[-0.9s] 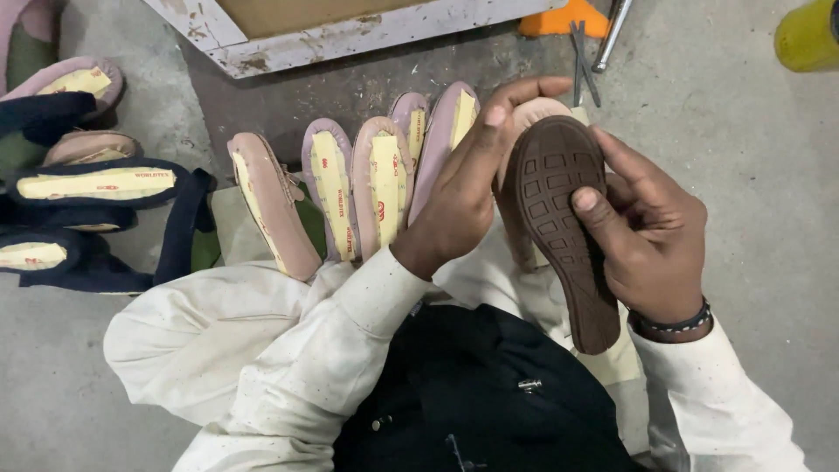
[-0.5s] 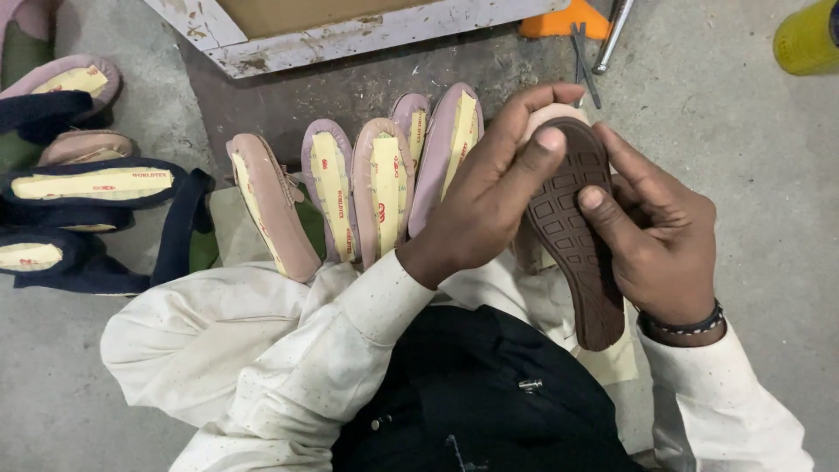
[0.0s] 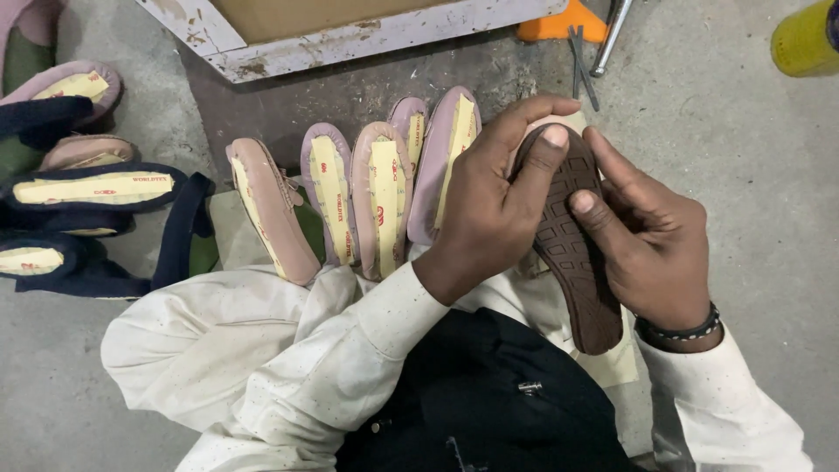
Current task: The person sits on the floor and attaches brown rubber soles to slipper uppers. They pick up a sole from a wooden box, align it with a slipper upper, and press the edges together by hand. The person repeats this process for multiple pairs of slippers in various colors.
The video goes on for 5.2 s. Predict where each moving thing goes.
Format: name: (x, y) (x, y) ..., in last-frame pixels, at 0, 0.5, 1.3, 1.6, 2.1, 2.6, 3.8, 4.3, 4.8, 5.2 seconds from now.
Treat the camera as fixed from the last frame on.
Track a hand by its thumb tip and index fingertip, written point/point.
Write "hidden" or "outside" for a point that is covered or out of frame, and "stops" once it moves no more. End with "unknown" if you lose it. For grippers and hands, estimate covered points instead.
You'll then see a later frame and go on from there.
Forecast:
brown rubber sole: (572, 236) (547, 215) (562, 244) (553, 245) (546, 243) (539, 268) (499, 275) (500, 243) (519, 243) (516, 242)
pink slipper upper: (540, 210) (527, 202) (536, 220) (532, 219) (528, 222) (520, 242) (526, 280) (532, 241) (549, 238) (547, 238)
left hand: (557, 136)/(574, 106) (519, 138)/(518, 107) (506, 313)/(500, 237) (504, 313)/(498, 238) (500, 315)/(496, 239) (517, 322)/(491, 244) (505, 192)/(502, 204) (515, 239)/(505, 196) (551, 289)/(524, 217) (537, 307)/(519, 211)
right hand: (577, 199)/(598, 138) (554, 236)/(574, 149) (607, 209)/(648, 163) (590, 205)/(626, 169) (590, 195)/(612, 160) (566, 243)/(579, 206) (521, 240)/(529, 172) (563, 237)/(553, 198) (532, 321)/(564, 265) (520, 255)/(555, 230)

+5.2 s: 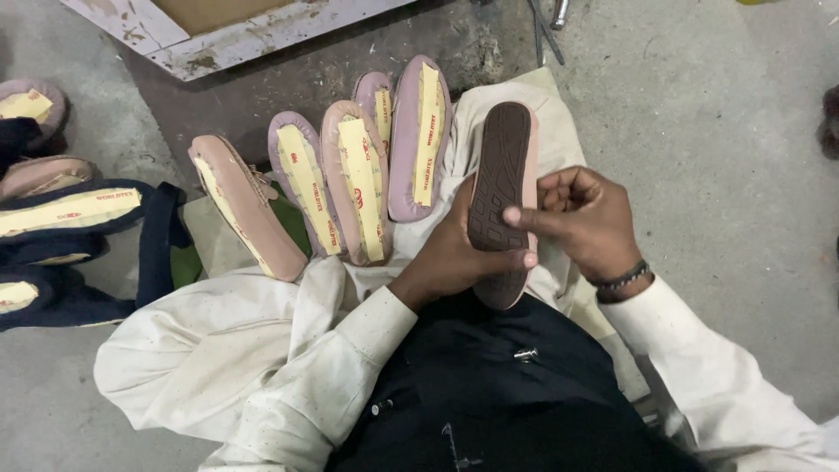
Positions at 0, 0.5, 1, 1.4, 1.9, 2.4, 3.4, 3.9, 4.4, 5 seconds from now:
brown rubber sole: (499, 203) (480, 191) (474, 203) (480, 217) (497, 229) (509, 238) (511, 226) (505, 251) (162, 393) outside
pink slipper upper: (530, 194) (480, 159) (493, 185) (497, 183) (503, 167) (492, 155) (465, 211) (457, 215) outside outside
left hand: (528, 262)/(498, 171) (416, 175)/(390, 132) (476, 203)/(457, 119) (497, 198)/(477, 134) (496, 148)/(503, 144) (480, 145)/(487, 148) (504, 213)/(501, 146) (510, 208)/(506, 205) (156, 393)/(91, 362) outside
right hand: (505, 216)/(536, 186) (560, 242)/(555, 183) (500, 256)/(517, 215) (486, 212)/(510, 174) (500, 192)/(516, 159) (515, 103)/(527, 163) (568, 169)/(525, 126) (515, 183)/(500, 165) (157, 348)/(133, 302) outside

